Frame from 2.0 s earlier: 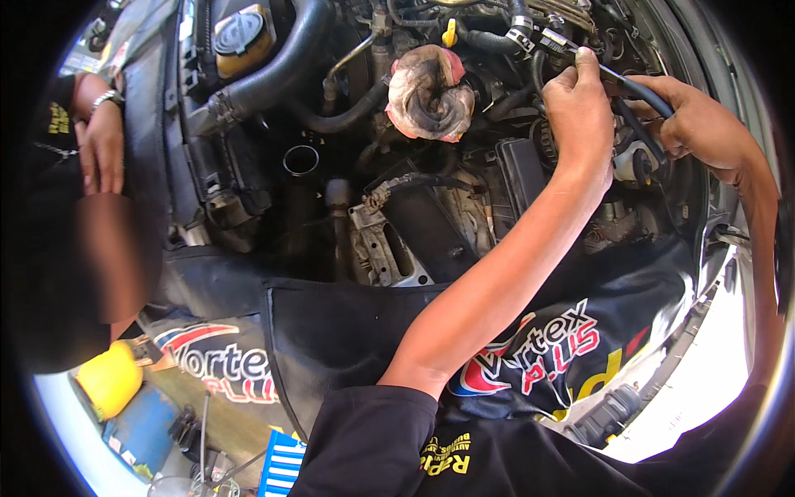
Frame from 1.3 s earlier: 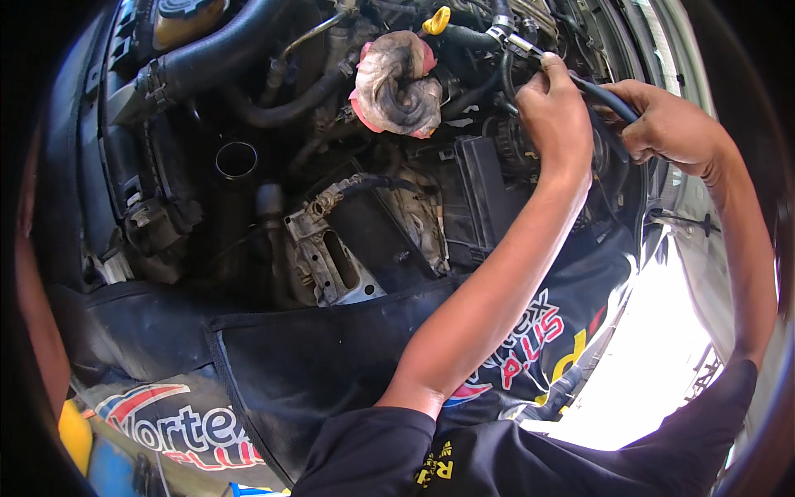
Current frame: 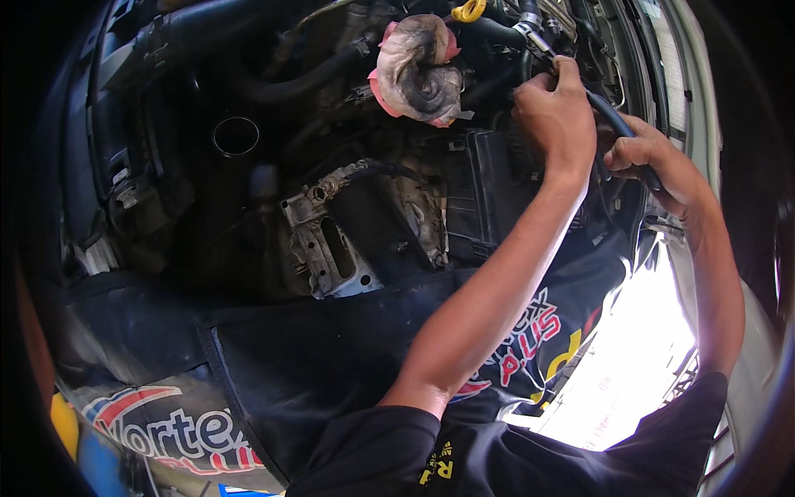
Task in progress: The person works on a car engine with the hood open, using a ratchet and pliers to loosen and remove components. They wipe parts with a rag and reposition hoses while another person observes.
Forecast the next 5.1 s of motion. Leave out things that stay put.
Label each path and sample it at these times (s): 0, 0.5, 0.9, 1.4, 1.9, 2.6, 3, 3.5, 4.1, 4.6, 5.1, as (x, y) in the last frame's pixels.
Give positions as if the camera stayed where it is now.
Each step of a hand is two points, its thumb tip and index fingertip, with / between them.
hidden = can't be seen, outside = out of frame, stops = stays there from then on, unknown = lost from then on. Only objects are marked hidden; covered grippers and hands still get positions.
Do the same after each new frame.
blue-handled pliers: (594, 102) (581, 107) (559, 108) (507, 108) (522, 114) (500, 94) (455, 80) (492, 82) (504, 91) stops
left hand: (557, 59)/(576, 97) (546, 50)/(552, 76) (539, 52)/(551, 69) (498, 59)/(516, 73) (517, 44)/(528, 60) outside (498, 24)/(476, 10) (514, 50)/(475, 45) (496, 93)/(486, 107) (499, 94)/(493, 108) (509, 96)/(488, 96)
right hand: (615, 155)/(587, 122) (597, 172)/(576, 145) (559, 167)/(555, 134) (470, 154)/(490, 144) (493, 146)/(493, 127) (452, 143)/(493, 135) (391, 110)/(449, 115) (435, 120)/(497, 128) (452, 138)/(518, 134) (454, 146)/(515, 131) (472, 144)/(507, 136)

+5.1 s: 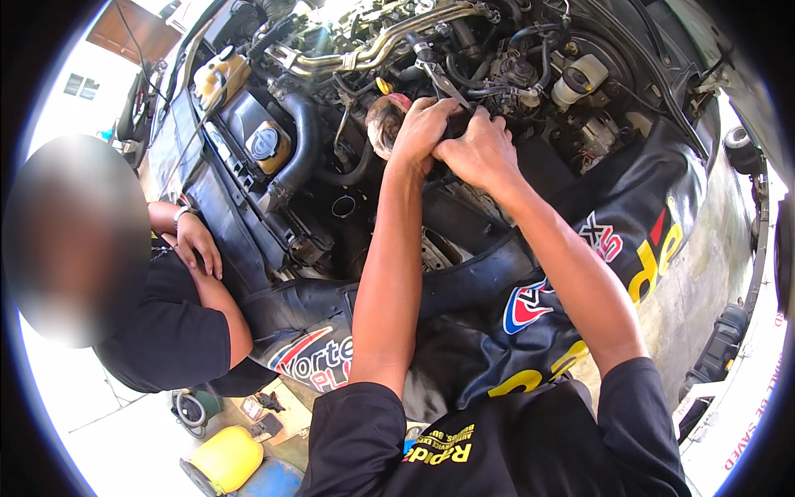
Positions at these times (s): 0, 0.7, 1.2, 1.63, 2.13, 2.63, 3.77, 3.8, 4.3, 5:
blue-handled pliers: (455, 97) (432, 109) (437, 102) (441, 102) (443, 102) (463, 108) (464, 109) (466, 108) (465, 100) (462, 94)
left hand: (454, 100)/(454, 105) (434, 107)/(432, 123) (442, 101)/(437, 116) (439, 100)/(437, 112) (438, 101)/(442, 111) (442, 96)/(450, 105) (442, 93)/(458, 100) (444, 93)/(460, 99) (449, 91)/(462, 92) (450, 88)/(461, 89)
right hand: (445, 147)/(485, 118) (422, 159)/(454, 138) (440, 152)/(467, 129) (448, 148)/(472, 121) (448, 144)/(471, 115) (469, 139)/(481, 107) (462, 145)/(478, 108) (465, 143)/(478, 103) (475, 134)/(480, 96) (472, 125)/(483, 104)

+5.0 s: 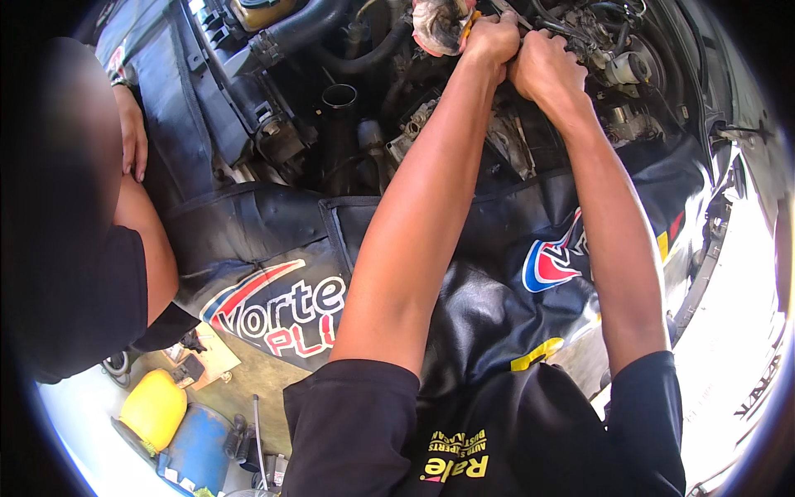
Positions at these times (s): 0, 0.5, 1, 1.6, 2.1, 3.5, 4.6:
blue-handled pliers: (522, 26) (525, 28) (526, 25) (528, 33) (618, 68) (558, 10) (561, 14)
left hand: (512, 14)/(516, 22) (515, 17)/(518, 23) (517, 17)/(520, 25) (524, 28)/(526, 38) (613, 51)/(598, 70) outside/(538, 24) (559, 0)/(541, 12)
right hand: (524, 59)/(541, 44) (520, 61)/(540, 47) (530, 59)/(543, 48) (525, 74)/(539, 67) (630, 123)/(612, 107) (570, 37)/(565, 41) (561, 31)/(566, 40)

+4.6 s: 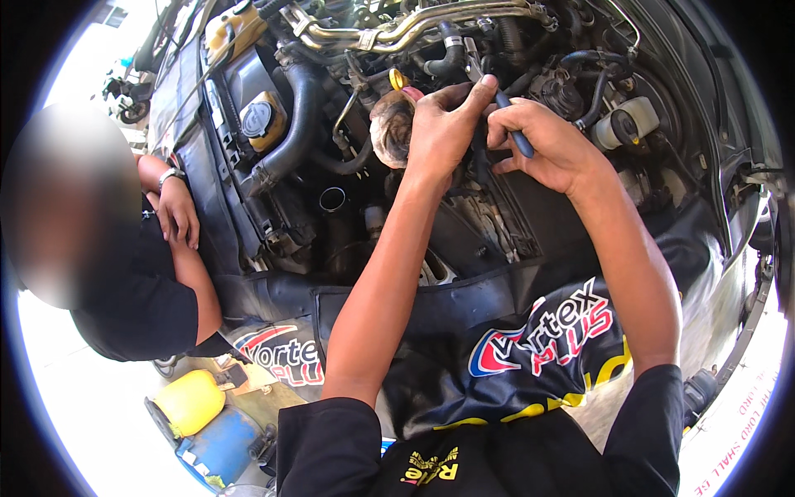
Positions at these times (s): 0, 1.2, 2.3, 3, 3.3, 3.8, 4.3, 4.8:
blue-handled pliers: (497, 97) (486, 92) (508, 79) (504, 69) (514, 66) (506, 70) (493, 78) (488, 83)
left hand: (491, 82)/(490, 93) (451, 56)/(451, 46) (455, 47)/(454, 36) stops
right hand: (492, 122)/(497, 133) (483, 140)/(487, 121) (523, 122)/(537, 85) (514, 116)/(533, 80) (529, 119)/(529, 85) (522, 121)/(523, 98) (504, 115)/(501, 110) (489, 121)/(486, 112)

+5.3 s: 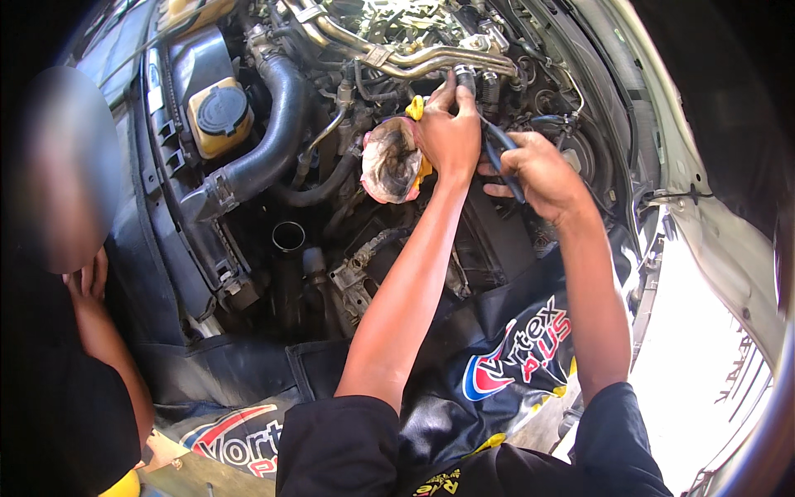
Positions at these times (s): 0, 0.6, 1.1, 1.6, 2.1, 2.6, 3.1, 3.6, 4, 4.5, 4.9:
blue-handled pliers: (489, 134) (524, 129) (512, 117) (505, 115) (508, 114) (507, 117) (514, 118) (639, 267) (567, 259) (543, 257) (533, 262)
left hand: (462, 93)/(449, 78) (520, 97)/(518, 120) (502, 86)/(510, 102) (490, 83)/(505, 97) (489, 83)/(507, 95) (488, 81)/(506, 97) (496, 84)/(512, 96) (612, 183)/(569, 169) (424, 320)/(419, 305) (431, 355)/(429, 347) (414, 304)/(409, 283)
right hand: (500, 163)/(484, 150) (526, 179)/(509, 164) (524, 163)/(520, 157) (522, 157)/(512, 150) (517, 152)/(506, 141) (513, 153)/(502, 150) (517, 155)/(508, 148) (620, 299)/(633, 261) (584, 291)/(577, 266) (566, 289)/(551, 263) (564, 291)/(550, 270)

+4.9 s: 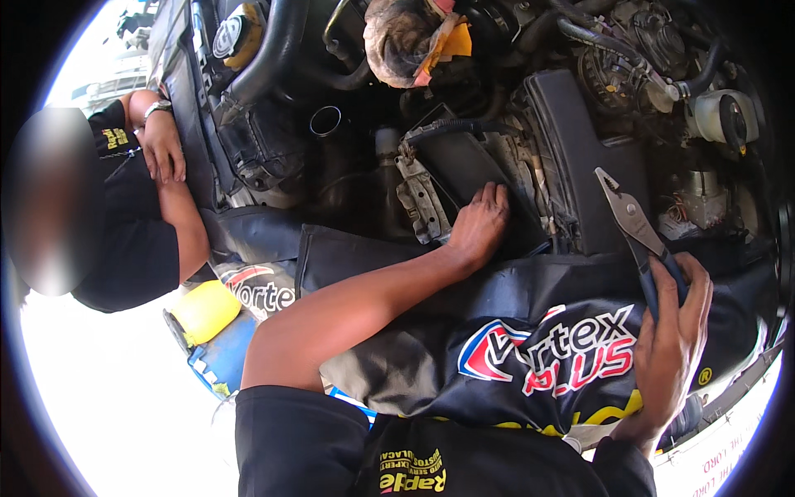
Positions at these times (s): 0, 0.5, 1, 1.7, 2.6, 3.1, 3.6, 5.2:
blue-handled pliers: (643, 239) (635, 243) (635, 246) (632, 250) (318, 375) (361, 294) (362, 264) (429, 302)
small dark bolt: (509, 208) (506, 209) (503, 211) (495, 187) hidden hidden hidden hidden
left hand: (497, 218)/(499, 191) (500, 215)/(502, 195) (498, 216)/(498, 202) (509, 189)/(483, 206) (278, 293)/(311, 361) (325, 170)/(341, 267) (347, 164)/(354, 241) (468, 262)/(448, 315)
right hand: (663, 311)/(659, 266) (663, 310)/(658, 269) (658, 306)/(654, 268) (649, 314)/(660, 286) (373, 388)/(337, 366) (451, 300)/(408, 270) (436, 273)/(403, 238) unknown

